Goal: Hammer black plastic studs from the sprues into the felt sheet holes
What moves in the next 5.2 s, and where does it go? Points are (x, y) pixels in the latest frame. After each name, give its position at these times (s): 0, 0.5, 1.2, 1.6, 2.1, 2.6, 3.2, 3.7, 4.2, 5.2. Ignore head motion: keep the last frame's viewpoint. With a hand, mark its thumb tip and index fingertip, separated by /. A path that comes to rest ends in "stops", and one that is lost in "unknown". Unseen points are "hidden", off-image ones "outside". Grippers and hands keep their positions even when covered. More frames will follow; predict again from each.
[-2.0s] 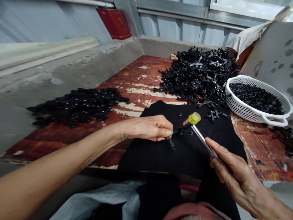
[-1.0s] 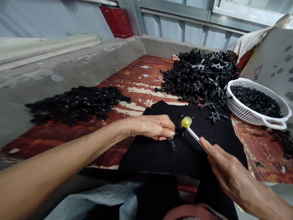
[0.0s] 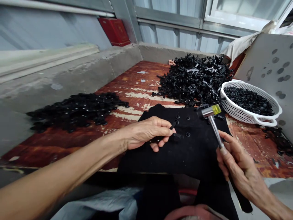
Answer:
small mallet with yellow and black head: (221, 145) (221, 148) (221, 149) (219, 148) (215, 142) (204, 140) (220, 146) (213, 138) (206, 138) (212, 136)
black cross-shaped plastic piece: (170, 131) (172, 135) (172, 137) (173, 137) (173, 137) (172, 138) (176, 133) (180, 125) (172, 128) (165, 123)
left hand: (177, 135)/(172, 136) (184, 130)/(181, 137) (182, 130)/(183, 136) (183, 130)/(183, 136) (183, 130)/(181, 136) (182, 129)/(181, 136) (180, 133)/(175, 140) (188, 136)/(178, 121) (180, 122)/(175, 127) (173, 118)/(174, 121)
right hand: (220, 149)/(214, 134) (222, 149)/(215, 137) (222, 149)/(215, 138) (221, 151)/(214, 138) (224, 163)/(215, 136) (220, 163)/(209, 139) (218, 147)/(213, 135) (205, 137)/(204, 136) (198, 139)/(199, 141) (203, 136)/(204, 138)

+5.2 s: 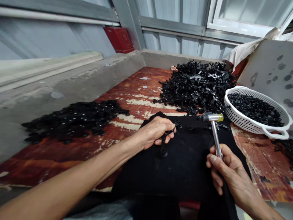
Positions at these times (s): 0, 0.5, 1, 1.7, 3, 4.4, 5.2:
small mallet with yellow and black head: (219, 152) (214, 149) (197, 132) (196, 133) (215, 138) (224, 148) (222, 149)
black cross-shaped plastic piece: (167, 134) (166, 135) (166, 135) (167, 136) (190, 139) (180, 126) (179, 127)
left hand: (176, 128)/(176, 132) (175, 129)/(175, 132) (174, 128)/(174, 132) (174, 127)/(175, 132) (188, 132)/(182, 126) (186, 127)/(183, 123) (185, 127)/(183, 125)
right hand: (209, 153)/(209, 153) (209, 151)/(204, 151) (203, 149)/(193, 128) (204, 149)/(194, 127) (204, 138)/(205, 139) (216, 149)/(214, 155) (214, 149)/(210, 150)

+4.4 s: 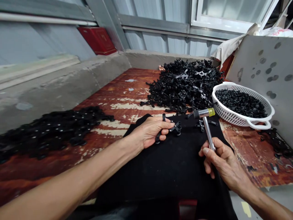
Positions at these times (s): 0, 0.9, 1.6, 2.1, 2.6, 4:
small mallet with yellow and black head: (211, 144) (209, 145) (196, 124) (196, 129) (201, 123) (207, 158)
black cross-shaped plastic piece: (168, 126) (167, 128) (169, 129) (169, 129) (168, 128) (21, 99)
left hand: (175, 126)/(170, 123) (174, 127)/(170, 126) (174, 128)/(168, 125) (173, 127)/(168, 124) (174, 127)/(168, 124) (64, 92)/(25, 82)
right hand: (202, 146)/(202, 152) (201, 146)/(199, 147) (205, 145)/(194, 121) (205, 143)/(192, 124) (206, 141)/(195, 120) (205, 162)/(199, 146)

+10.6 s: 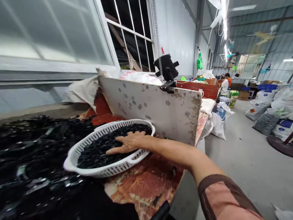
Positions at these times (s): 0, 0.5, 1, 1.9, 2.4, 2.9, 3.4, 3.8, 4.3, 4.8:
right hand: (109, 152)/(115, 140) (110, 139)/(112, 135) outside unknown

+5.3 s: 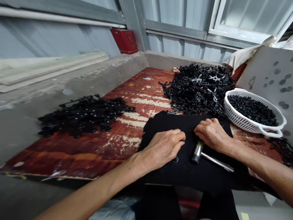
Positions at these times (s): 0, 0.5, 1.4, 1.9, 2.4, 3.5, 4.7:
left hand: (181, 141)/(181, 144) (179, 132)/(180, 130) (174, 143)/(175, 146) (175, 125)/(178, 124) (175, 127)/(178, 128) (177, 121)/(178, 124) (177, 119)/(179, 120)
right hand: (197, 133)/(198, 135) (196, 130)/(193, 132) (176, 122)/(177, 119) (198, 134)/(197, 134) (180, 124)/(181, 119) stops

